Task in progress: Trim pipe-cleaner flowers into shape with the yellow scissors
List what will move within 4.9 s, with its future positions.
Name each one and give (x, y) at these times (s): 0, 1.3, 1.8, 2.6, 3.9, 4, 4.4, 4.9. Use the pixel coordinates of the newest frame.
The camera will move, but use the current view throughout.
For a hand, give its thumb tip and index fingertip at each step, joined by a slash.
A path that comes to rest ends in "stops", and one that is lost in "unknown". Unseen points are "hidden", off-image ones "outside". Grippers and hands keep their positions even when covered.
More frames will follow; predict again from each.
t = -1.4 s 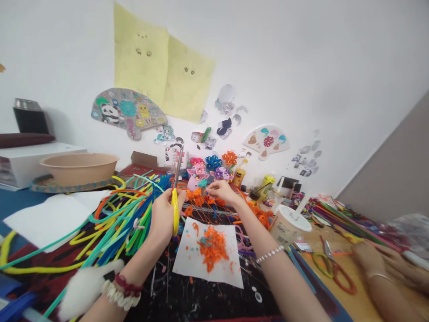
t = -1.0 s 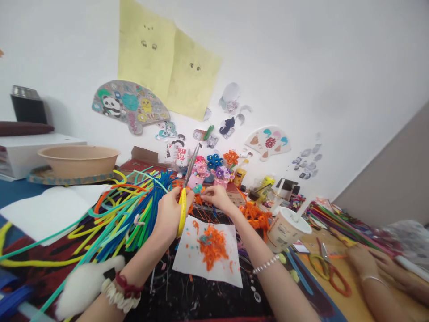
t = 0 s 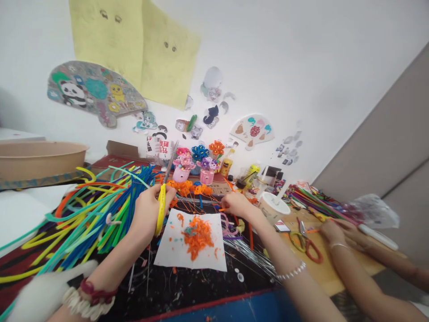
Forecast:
yellow-handled scissors: hidden (175, 192) (177, 194) (170, 190) (161, 193) (161, 193) (161, 197) (165, 198)
orange pipe-cleaner flower: hidden (235, 191) (209, 187) (187, 226) (191, 220) stops
right hand: (226, 211)/(224, 211) (250, 164)/(249, 163) (230, 165)/(230, 164) (195, 172)/(198, 173) (187, 231)/(183, 217) (187, 230)/(183, 216) (187, 229)/(194, 207) (190, 231)/(205, 209)

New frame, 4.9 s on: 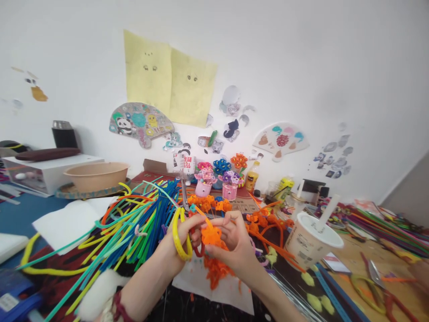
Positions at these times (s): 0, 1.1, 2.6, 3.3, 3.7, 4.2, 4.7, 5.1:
yellow-handled scissors: (184, 212) (200, 215) (209, 228) (212, 232) (214, 232) (216, 235) (214, 232) (215, 232)
orange pipe-cleaner flower: (211, 236) (221, 218) (231, 216) (232, 222) stops
left hand: (207, 215)/(202, 229) (208, 222)/(196, 223) (217, 230)/(202, 243) (217, 235)/(208, 244) (220, 237)/(211, 246) (222, 240)/(211, 250) (218, 238)/(208, 248) (220, 238)/(210, 246)
right hand: (207, 252)/(224, 227) (222, 219)/(226, 217) (238, 213)/(233, 212) (239, 213)/(240, 224) (242, 216)/(239, 222) (246, 218)/(244, 225) (245, 216)/(242, 222) (242, 216)/(239, 224)

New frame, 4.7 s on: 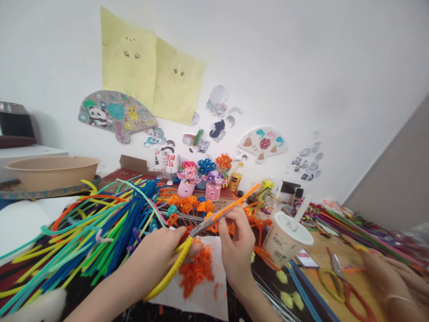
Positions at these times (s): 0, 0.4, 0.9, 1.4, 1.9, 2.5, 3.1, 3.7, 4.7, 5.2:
orange pipe-cleaner flower: (211, 223) (210, 223) (209, 221) (212, 227) (210, 229) (209, 230) (207, 232) (204, 229) stops
left hand: (195, 242)/(183, 254) (196, 242)/(186, 252) (198, 242)/(184, 257) (198, 246)/(186, 258) (201, 247)/(188, 261) (201, 248)/(192, 260) (204, 251)/(194, 266) (197, 247)/(185, 262) (202, 250)/(191, 267) (204, 247)/(190, 266)

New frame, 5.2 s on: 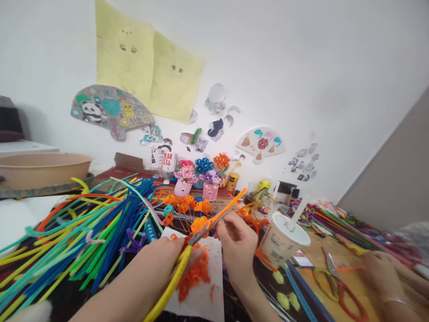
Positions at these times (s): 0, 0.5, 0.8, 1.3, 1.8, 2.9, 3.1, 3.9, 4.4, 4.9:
orange pipe-cleaner flower: (200, 227) (198, 230) (198, 232) (200, 240) (197, 242) (200, 251) (200, 252) (196, 251) stops
left hand: (200, 248)/(186, 269) (195, 252)/(185, 263) (192, 249)/(178, 263) (200, 252)/(187, 268) (199, 252)/(188, 264) (201, 251)/(190, 266) (200, 252)/(189, 266) (193, 250)/(181, 261) (202, 250)/(189, 266) (196, 253)/(184, 266)

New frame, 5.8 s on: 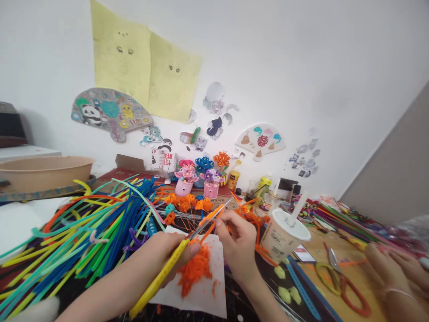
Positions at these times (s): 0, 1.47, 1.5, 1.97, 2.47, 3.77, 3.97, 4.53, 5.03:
yellow-handled scissors: (187, 240) (166, 227) (166, 229) (158, 229) hidden (209, 207) (188, 201) (168, 195) (165, 211)
orange pipe-cleaner flower: (194, 250) (227, 298) (232, 292) (244, 281) (239, 279) (219, 253) (207, 244) (206, 222) (213, 215)
left hand: (204, 247)/(182, 268) (183, 235)/(160, 253) (180, 238)/(158, 253) (137, 248)/(162, 232) unknown
right hand: (218, 220)/(218, 234) (229, 221)/(231, 232) (232, 219)/(234, 230) (243, 209)/(245, 219) (239, 210)/(242, 220) (228, 205)/(223, 213) (208, 227)/(201, 222) (202, 226)/(200, 217) (209, 220)/(213, 209)

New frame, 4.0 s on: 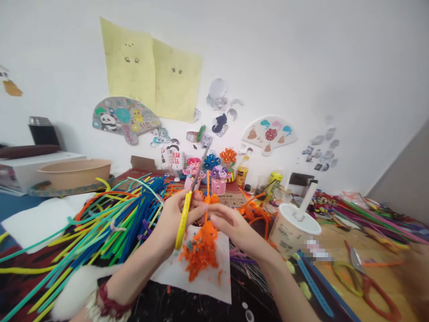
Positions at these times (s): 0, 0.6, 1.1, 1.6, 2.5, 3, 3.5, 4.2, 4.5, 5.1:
yellow-handled scissors: (190, 193) (171, 189) (170, 203) (159, 197) (165, 201) (162, 194) (176, 207) (194, 223) stops
orange pipe-cleaner flower: (208, 233) (207, 213) (213, 207) (213, 213) (203, 224) (185, 242) (212, 211) (216, 212) stops
left hand: (213, 206)/(203, 201) (196, 195)/(187, 193) (200, 201)/(189, 213) (187, 194)/(184, 197) (193, 196)/(189, 211) (191, 194)/(186, 204) unknown
right hand: (209, 218)/(203, 213) (203, 216)/(203, 209) (209, 211)/(214, 201) (206, 216)/(207, 207) (197, 238)/(199, 223) (192, 236)/(182, 223) (209, 210)/(213, 206) (210, 216)/(217, 204) (208, 216)/(215, 205) (209, 215)/(214, 210)

